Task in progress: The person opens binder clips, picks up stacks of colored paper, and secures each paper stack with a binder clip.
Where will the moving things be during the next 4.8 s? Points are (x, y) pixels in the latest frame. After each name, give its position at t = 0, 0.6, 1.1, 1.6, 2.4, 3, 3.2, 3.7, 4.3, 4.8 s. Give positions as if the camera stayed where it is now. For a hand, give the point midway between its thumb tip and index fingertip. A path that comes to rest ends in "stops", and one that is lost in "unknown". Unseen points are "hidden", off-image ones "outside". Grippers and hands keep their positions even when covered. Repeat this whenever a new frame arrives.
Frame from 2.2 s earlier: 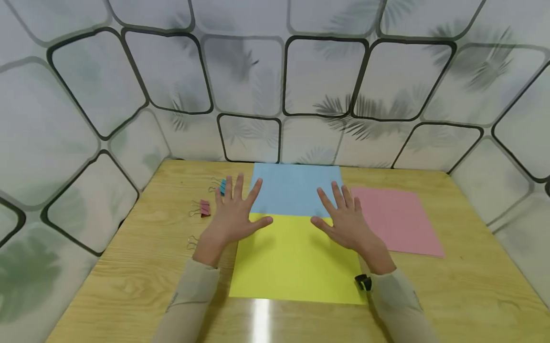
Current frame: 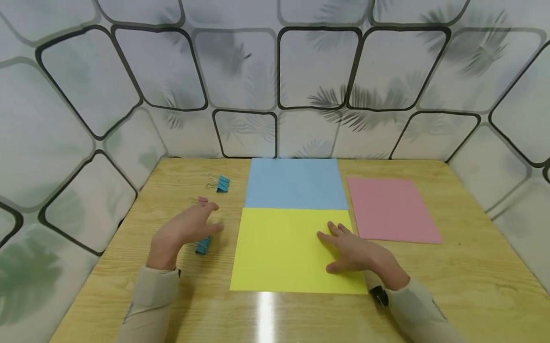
large blue binder clip: (203, 246) (203, 246) (203, 246) (203, 243) (203, 234) (210, 210) (207, 203) (203, 197) (200, 186) (209, 193)
left hand: (221, 216) (208, 236) (200, 234) (194, 237) (197, 228) (205, 209) (202, 195) (193, 194) (196, 187) (200, 186)

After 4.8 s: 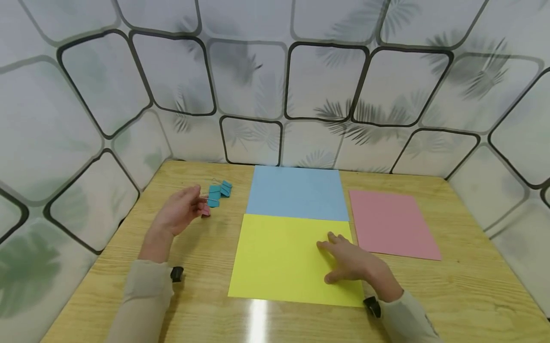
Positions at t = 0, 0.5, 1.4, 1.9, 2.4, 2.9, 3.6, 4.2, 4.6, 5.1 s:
large blue binder clip: (214, 196) (213, 200) (205, 180) (209, 178) (210, 176) (210, 159) (204, 158) (200, 157) (195, 158) (193, 159)
left hand: (205, 189) (207, 192) (208, 186) (211, 186) (211, 185) (209, 169) (203, 167) (199, 166) (195, 167) (192, 170)
right hand: (320, 262) (321, 262) (321, 261) (321, 261) (322, 261) (321, 262) (339, 240) stops

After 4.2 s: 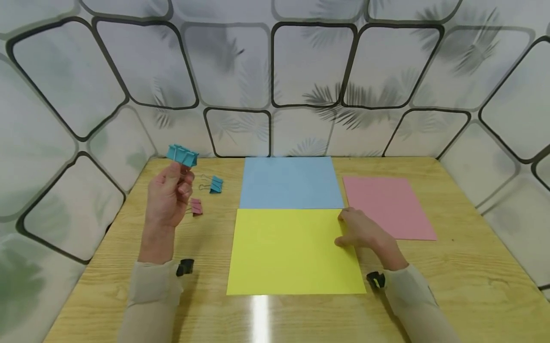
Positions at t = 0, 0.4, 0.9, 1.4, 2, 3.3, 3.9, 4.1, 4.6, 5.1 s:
large blue binder clip: (182, 155) (178, 157) (176, 158) (168, 160) (179, 164) (233, 193) (239, 199) stops
yellow paper stack: (294, 251) (294, 251) (293, 249) (300, 245) (316, 211) (323, 193) (318, 199) stops
left hand: (182, 165) (178, 166) (175, 170) (168, 170) (175, 173) (218, 201) (232, 201) stops
right hand: (336, 231) (336, 226) (338, 228) (341, 215) (359, 190) (381, 167) (374, 170) stops

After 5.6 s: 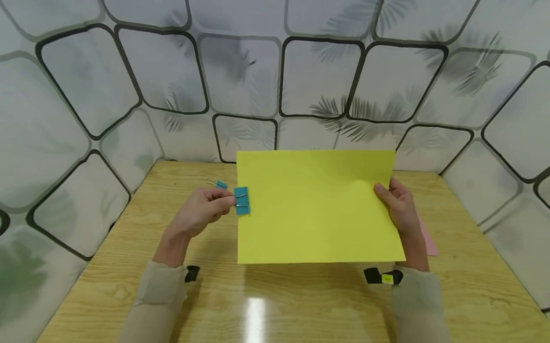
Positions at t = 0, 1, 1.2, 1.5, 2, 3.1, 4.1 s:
yellow paper stack: (319, 206) (318, 208) (326, 205) (326, 204) (327, 203) (316, 206) (308, 203)
left hand: (232, 205) (230, 207) (225, 206) (224, 203) (222, 204) (228, 205) (221, 201)

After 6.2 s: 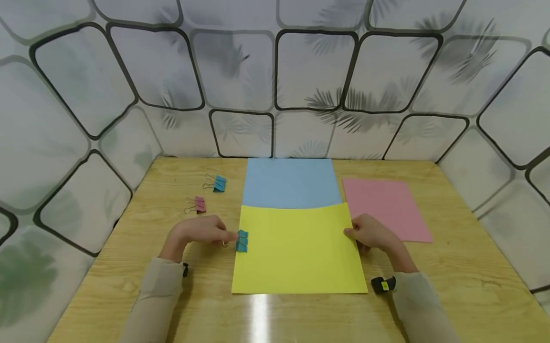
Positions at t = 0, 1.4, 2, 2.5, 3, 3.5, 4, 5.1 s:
left hand: (226, 240) (226, 238) (226, 240) (224, 239) (224, 239) (229, 238) (231, 230) (248, 199)
right hand: (350, 234) (348, 237) (348, 238) (349, 240) (350, 240) (351, 236) (344, 229) (312, 182)

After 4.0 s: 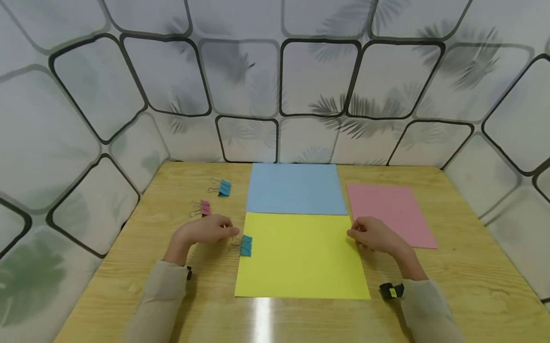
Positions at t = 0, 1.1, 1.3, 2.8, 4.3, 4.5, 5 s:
left hand: (236, 233) (252, 202) (251, 204) (227, 197) (198, 205) (198, 210) (197, 205)
right hand: (348, 233) (316, 186) (314, 187) unknown

